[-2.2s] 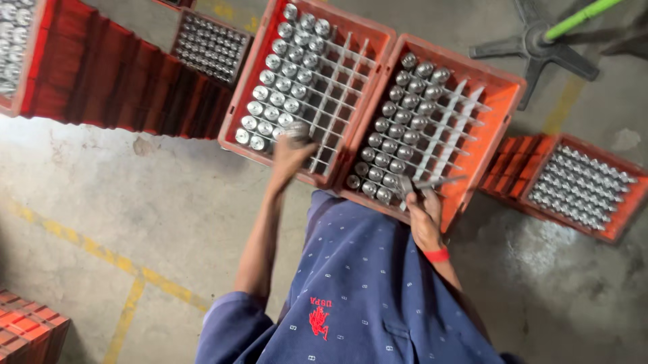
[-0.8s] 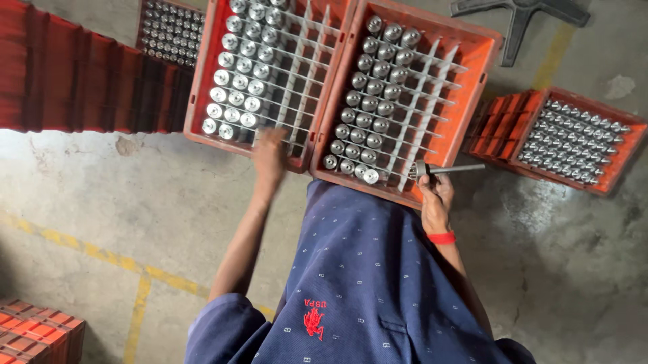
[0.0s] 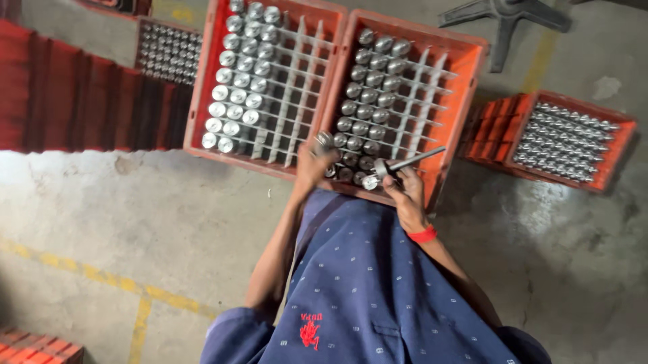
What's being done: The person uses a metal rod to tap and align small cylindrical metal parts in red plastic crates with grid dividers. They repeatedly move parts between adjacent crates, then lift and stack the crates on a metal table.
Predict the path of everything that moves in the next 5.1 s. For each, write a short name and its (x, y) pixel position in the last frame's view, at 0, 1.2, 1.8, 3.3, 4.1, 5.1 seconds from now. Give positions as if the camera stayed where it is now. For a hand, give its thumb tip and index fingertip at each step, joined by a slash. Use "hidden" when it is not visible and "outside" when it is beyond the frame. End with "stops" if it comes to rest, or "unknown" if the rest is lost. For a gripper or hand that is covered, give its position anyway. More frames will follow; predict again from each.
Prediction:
metal rod tool with pronged head: (397, 165) (442, 180) (418, 167) (447, 174) (410, 166) (419, 181)
silver metal cylinder: (324, 143) (380, 165) stops
silver metal cylinder: (250, 117) (250, 117) (243, 114) (385, 149) stops
silver metal cylinder: (253, 101) (253, 101) (253, 101) (253, 101) (247, 95) (388, 188)
left hand: (337, 155)/(333, 144) (335, 166)/(341, 148) (258, 119)/(240, 105) (346, 167)/(359, 152) (262, 101)/(242, 88) (386, 201)/(387, 182)
right hand: (384, 179)/(387, 162) (425, 189)/(432, 178) (401, 175)/(404, 164) (431, 183)/(436, 172) (394, 176)/(398, 163) (402, 194)/(407, 178)

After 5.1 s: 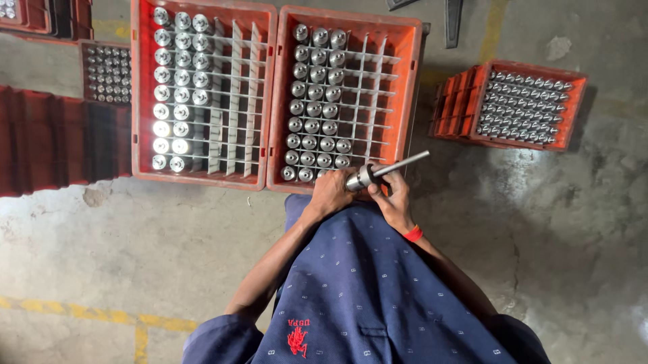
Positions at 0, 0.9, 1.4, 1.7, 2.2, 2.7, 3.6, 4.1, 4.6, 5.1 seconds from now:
metal rod tool with pronged head: (385, 170) (408, 162) (385, 163) (364, 155) (365, 166) (415, 153) (374, 161) (364, 161) (422, 157) (407, 161)
silver metal cylinder: (355, 182) (345, 127) stops
silver metal cylinder: (200, 97) (200, 97) (193, 95) (260, 129) (341, 178) (356, 181) hidden hidden hidden (358, 179)
silver metal cylinder: (180, 147) (180, 147) (180, 147) (180, 147) (180, 147) (180, 147) (172, 152) (336, 179) (363, 180) (376, 181)
left hand: (358, 194)/(357, 175) (257, 122)/(260, 105) (207, 106)/(187, 93) (282, 138)/(279, 135) (347, 190)/(345, 171) (341, 194)/(359, 179) (178, 159)/(164, 143) (343, 190)/(339, 172) (364, 193)/(370, 172) (239, 161)/(229, 144)
right hand: (370, 186)/(374, 168) (391, 172)/(397, 159) (371, 172)/(373, 161) (350, 171)/(353, 157) (352, 183)/(353, 165) (400, 165)/(404, 153) (360, 172)/(363, 159) (347, 179)/(351, 160) (404, 169)/(408, 156) (391, 170)/(393, 160)

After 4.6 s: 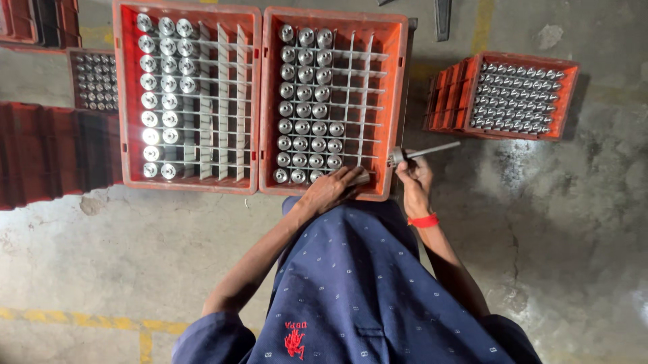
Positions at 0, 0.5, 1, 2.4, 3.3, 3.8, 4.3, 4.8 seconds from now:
metal rod tool with pronged head: (415, 153) (400, 157) (366, 155) (411, 156) (361, 156) (357, 160) (420, 150) (404, 159)
silver metal cylinder: (168, 171) (168, 171) (157, 169) (350, 162) hidden hidden hidden (352, 158)
silver metal cylinder: (151, 153) (151, 153) (151, 153) hidden (145, 158) (332, 176) (360, 166) (372, 161)
left hand: (358, 192)/(364, 171) (232, 165)/(222, 149) (170, 174)/(153, 170) (331, 182)/(343, 165) (146, 166)/(148, 155) (336, 186)/(334, 168) (357, 185)/(360, 152) (231, 162)/(232, 147)
right hand: (398, 165)/(401, 153) (384, 167)/(386, 158) (353, 167)/(355, 154) (396, 169)/(399, 158) (347, 168)/(349, 154) (341, 178)/(343, 159) (402, 161)/(405, 150) (389, 167)/(390, 158)

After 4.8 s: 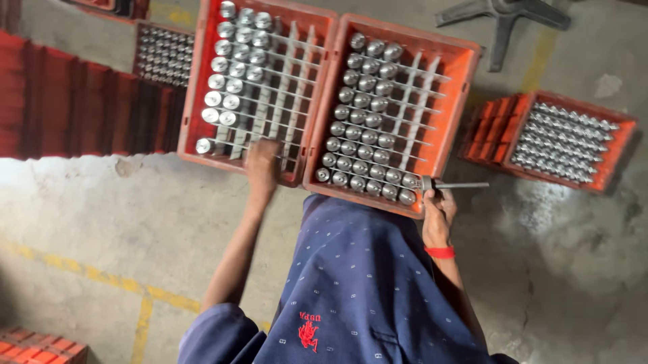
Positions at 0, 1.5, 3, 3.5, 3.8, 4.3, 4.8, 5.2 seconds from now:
metal rod tool with pronged head: (443, 185) (405, 182) (409, 180) (399, 172) (415, 178) (461, 180) (435, 174) (416, 176)
silver metal cylinder: (204, 146) (378, 192) (401, 158) stops
silver metal cylinder: (228, 118) (228, 118) (224, 125) (367, 182) (385, 191) (418, 163) stops
left hand: (275, 156)/(279, 141) (385, 204)/(379, 185) (233, 132)/(220, 116) (369, 191)/(366, 178) (391, 205)/(383, 185) (382, 175)/(394, 161) (223, 113)/(208, 96) (209, 132)/(204, 111)
right hand: (426, 190)/(428, 181) (391, 197)/(394, 181) (391, 189)/(396, 178) (380, 185)/(387, 170) (402, 189)/(405, 177) (443, 185)/(448, 177) (417, 180)/(420, 172) (398, 184)/(402, 173)

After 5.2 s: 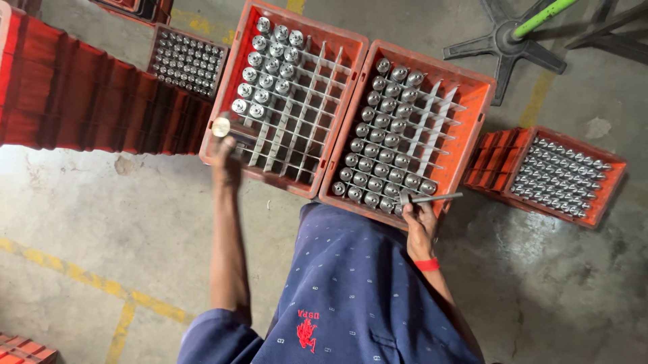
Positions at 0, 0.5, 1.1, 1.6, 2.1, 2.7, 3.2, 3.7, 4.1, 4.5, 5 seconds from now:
metal rod tool with pronged head: (421, 199) (410, 197) (469, 200) (445, 208) (425, 200) (408, 188) (459, 193) (464, 205) (441, 192) (419, 190) (408, 191)
silver metal cylinder: (233, 131) (382, 203) (410, 169) (419, 167) stops
silver metal cylinder: (257, 111) (257, 111) (257, 111) (257, 111) (248, 111) (372, 198) (398, 192) (435, 172) stops
silver metal cylinder: (239, 106) (239, 106) (239, 106) (239, 106) (239, 106) (239, 106) (239, 106) (239, 106) (240, 104) (244, 123) (375, 201)
left hand: (230, 140)/(226, 120) (380, 214)/(380, 199) (390, 182)/(411, 158) (288, 140)/(291, 119) (259, 119)/(240, 106) (372, 208)/(370, 192) (402, 201)/(395, 181) (362, 166)/(371, 150) (247, 101)/(230, 88) (254, 126)/(246, 112) (377, 214)/(374, 199)
right hand: (404, 206)/(408, 196) (393, 209)/(398, 192) (449, 202)/(454, 194) (427, 211)/(430, 203) (407, 205)/(414, 196) (390, 200)/(395, 184) (436, 200)/(443, 189) (445, 207)/(449, 199) (423, 197)/(429, 187) (402, 197)/(407, 187) (389, 205)/(393, 188)

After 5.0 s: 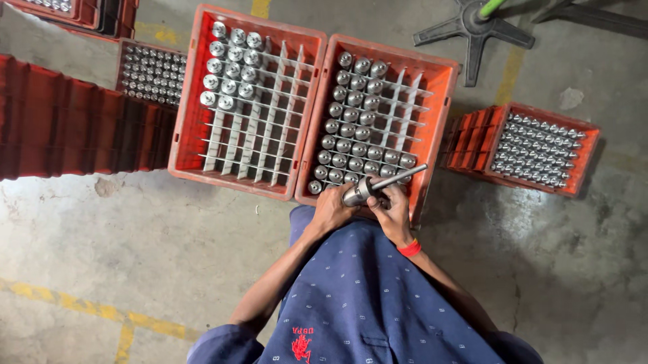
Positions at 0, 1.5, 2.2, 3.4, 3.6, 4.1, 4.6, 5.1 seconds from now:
metal rod tool with pronged head: (385, 182) (409, 187) (388, 186) (418, 183) (409, 184) (380, 171) (404, 190) (465, 187)
silver metal cylinder: (353, 195) (378, 137) stops
silver metal cylinder: (226, 102) (220, 107) (361, 199) (387, 144) stops
silver metal cylinder: (208, 98) (208, 98) (208, 98) (211, 98) (207, 99) (332, 177) (373, 199) (396, 156)
left hand: (359, 208)/(354, 193) (238, 111)/(217, 101) (369, 214)/(365, 199) (228, 102)/(204, 82) (220, 102)/(199, 88) (343, 186)/(340, 176) (376, 215)/(375, 198) (389, 169)/(394, 141)
right hand: (367, 198)/(371, 180) (393, 194)/(397, 184) (373, 205)/(376, 186) (401, 189)/(406, 180) (392, 191)/(398, 179) (365, 185)/(370, 171) (387, 205)/(392, 189) (445, 187)/(449, 179)

